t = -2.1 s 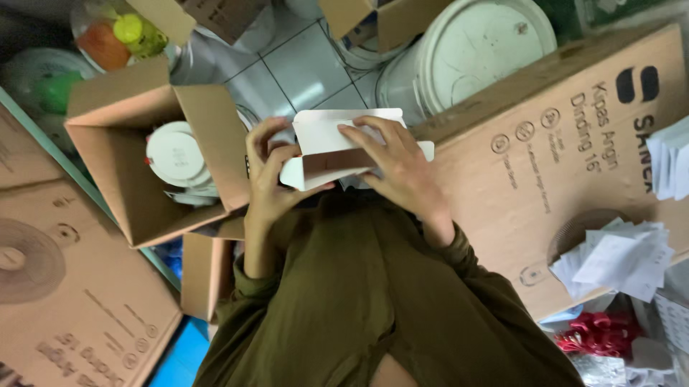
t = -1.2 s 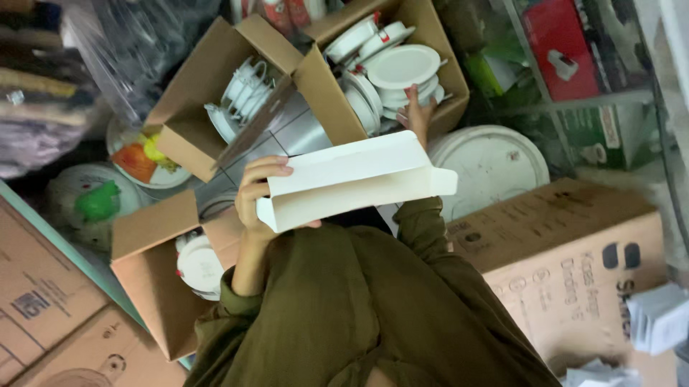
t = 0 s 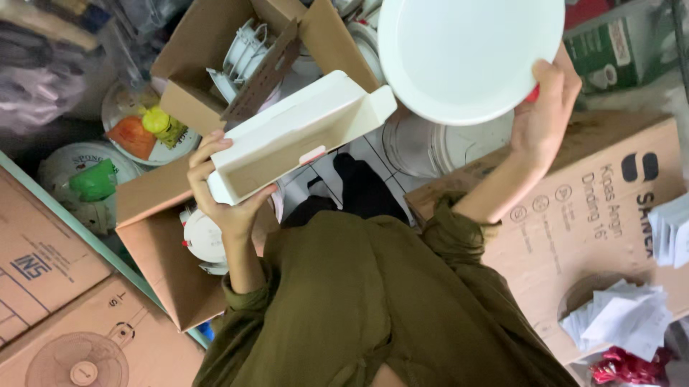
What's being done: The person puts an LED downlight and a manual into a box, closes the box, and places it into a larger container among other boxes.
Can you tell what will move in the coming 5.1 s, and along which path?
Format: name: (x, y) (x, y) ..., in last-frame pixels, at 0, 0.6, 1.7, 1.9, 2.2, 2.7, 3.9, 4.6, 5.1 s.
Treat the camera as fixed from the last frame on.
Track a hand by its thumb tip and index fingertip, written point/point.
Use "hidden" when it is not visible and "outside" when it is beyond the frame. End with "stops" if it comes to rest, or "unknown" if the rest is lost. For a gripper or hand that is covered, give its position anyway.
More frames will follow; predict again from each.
black and orange downlight box: (296, 140) (360, 235) (355, 251) (358, 255) (358, 259) (389, 304) (459, 371) (376, 305) (377, 310)
round white LED downlight: (470, 43) (474, 181) (355, 237) (358, 242) (353, 257) (374, 311) (434, 372) (377, 308) (376, 312)
white paper manual: (630, 320) (630, 320) (630, 320) (630, 320) (630, 320) (630, 320) (611, 340) (466, 288) (479, 296)
left hand: (280, 184)/(225, 160) (329, 259)/(298, 210) (328, 252)/(307, 221) (329, 255)/(308, 224) (328, 267)/(305, 233) (336, 331)/(313, 268) outside/(408, 340) (366, 353)/(339, 301) (368, 345)/(343, 295)
right hand: (545, 62)/(561, 48) (552, 237)/(582, 185) (388, 244)/(377, 224) (389, 255)/(384, 242) (396, 271)/(397, 261) (428, 357)/(411, 347) (574, 330)/(581, 324) (497, 370)/(496, 365) (501, 331)/(591, 329)

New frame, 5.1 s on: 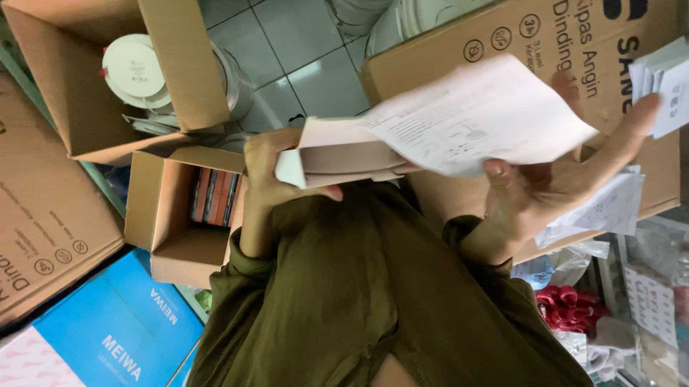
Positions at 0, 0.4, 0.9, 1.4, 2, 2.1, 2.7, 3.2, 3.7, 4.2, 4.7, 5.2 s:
black and orange downlight box: (344, 156) (363, 153) (367, 153) (370, 150) (373, 144) (373, 145) (367, 140) (363, 130) (365, 135) (366, 139) (362, 142) (363, 155)
round white LED downlight: (344, 160) (342, 160) (349, 162) (350, 159) (351, 154) (351, 152) (345, 150) (343, 143) (344, 149) (347, 152) (345, 154) (348, 163)
white paper manual: (474, 120) (421, 168) (405, 184) (398, 190) (379, 185) (381, 179) (390, 170) (387, 176) (387, 176) (374, 171) (360, 178) (346, 184)
left hand: (335, 198)/(300, 135) (331, 207)/(295, 142) (328, 203)/(292, 142) (332, 194)/(293, 142) (336, 176)/(298, 136) (330, 168)/(299, 133) (341, 185)/(292, 136) (328, 161)/(283, 136) (336, 187)/(281, 145) (337, 187)/(286, 140) (331, 198)/(283, 141) (335, 206)/(280, 150)
right hand: (499, 156)/(632, 118) (455, 165)/(532, 121) (464, 182)/(506, 159) (477, 198)/(465, 184) (446, 189)/(450, 168) (444, 177)/(460, 154) (436, 163)/(431, 126) (424, 159)/(520, 135) (435, 167)/(516, 125) (438, 151)/(430, 128) (420, 154)/(417, 147) (415, 183)/(408, 169)

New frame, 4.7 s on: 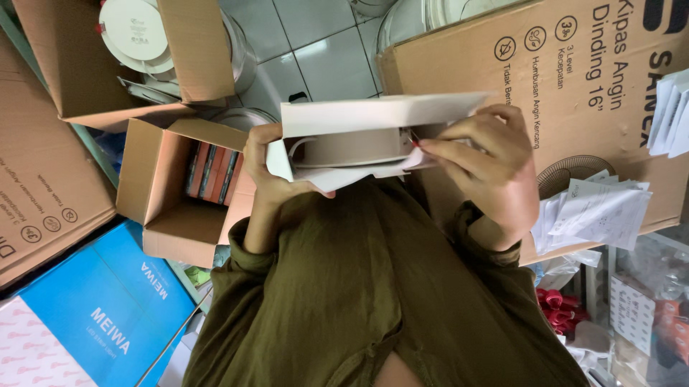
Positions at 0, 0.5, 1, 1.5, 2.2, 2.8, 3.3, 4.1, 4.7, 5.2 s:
black and orange downlight box: (371, 138) (371, 151) (370, 133) (375, 155) (380, 160) (375, 158) (371, 158) stops
round white LED downlight: (353, 148) (355, 158) hidden hidden (371, 139) hidden hidden hidden hidden hidden
white paper manual: (366, 174) (350, 179) hidden hidden hidden hidden hidden hidden hidden hidden
left hand: (335, 193)/(290, 130) (338, 201)/(286, 138) (279, 141)/(249, 92) (293, 140)/(292, 113) (302, 131)/(294, 133) (291, 124)/(277, 81) (297, 105)/(319, 101) (302, 104)/(324, 105) (302, 101)/(321, 100) (305, 103)/(323, 109)
right hand: (430, 154)/(430, 147) (422, 184)/(416, 169) (424, 161)/(481, 89) (433, 155)/(467, 109) (463, 157)/(468, 106) (445, 132)/(456, 115) (442, 108)/(445, 86) (412, 142)/(403, 122) (388, 140)/(390, 119) (392, 145)/(386, 138)

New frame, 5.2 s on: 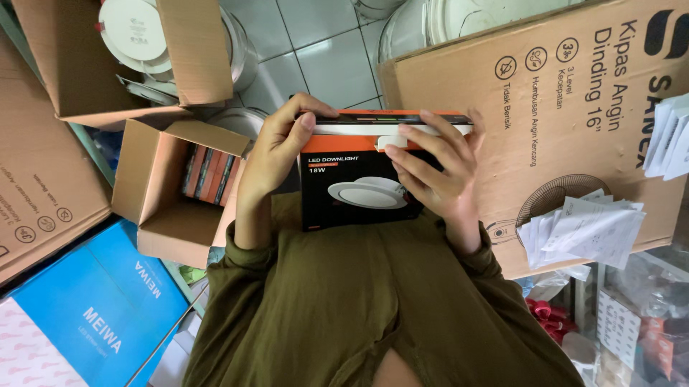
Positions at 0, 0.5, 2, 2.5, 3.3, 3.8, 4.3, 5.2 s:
black and orange downlight box: (375, 167) (379, 169) (381, 157) (383, 149) (377, 153) (349, 220) (268, 261) (174, 201)
left hand: (311, 116)/(328, 120) (313, 122)/(329, 127) (325, 168)/(317, 154) (342, 199)/(326, 184) (341, 198)/(330, 184) (346, 242)/(343, 233) (299, 263)/(285, 253) (187, 207)/(182, 201)
right hand: (395, 158)/(391, 151) (434, 149)/(456, 91) (443, 158)/(453, 141) (397, 182)/(396, 166) (392, 172)/(408, 150) (401, 206)/(391, 156) (333, 229)/(309, 197) (182, 213)/(172, 184)

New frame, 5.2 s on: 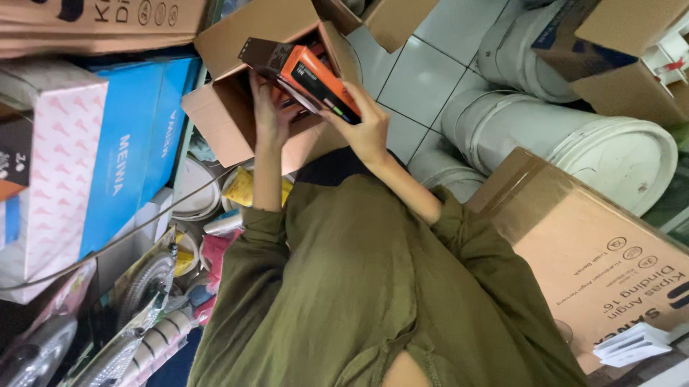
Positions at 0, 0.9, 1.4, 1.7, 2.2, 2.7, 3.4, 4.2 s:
black and orange downlight box: (307, 81) (317, 109) (320, 112) (319, 111) (316, 119) outside stops
left hand: (269, 80)/(256, 65) (261, 92)/(274, 88) (293, 97)/(289, 93) (291, 99)/(294, 99) (304, 111)/(300, 108) (421, 70)/(426, 55) outside outside
right hand: (317, 105)/(342, 71) (310, 106)/(295, 96) (311, 111)/(296, 104) (313, 129)/(292, 102) (320, 138)/(310, 97) (468, 107)/(491, 77) outside outside

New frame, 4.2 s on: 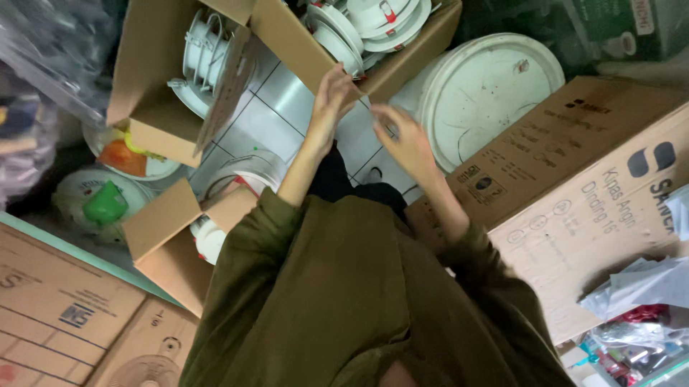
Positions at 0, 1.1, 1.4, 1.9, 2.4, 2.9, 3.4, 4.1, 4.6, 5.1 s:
round white LED downlight: (382, 11) (372, 53) (404, 120) (546, 343) (572, 348) (562, 364) outside hidden hidden hidden
black and orange downlight box: hidden hidden hidden (428, 355) (428, 355) (428, 355) (428, 355) (423, 342) (434, 355) (367, 305)
left hand: (341, 91)/(340, 72) (323, 57)/(318, 49) (340, 93)/(344, 58) (509, 304)/(526, 264) (534, 318)/(544, 279) (517, 343)/(520, 298) outside outside outside outside
right hand: (376, 129)/(374, 110) (388, 56)/(403, 38) (450, 155)/(465, 132) (540, 348)/(577, 350) (552, 327)/(596, 343) (544, 346)/(579, 358) outside outside outside outside

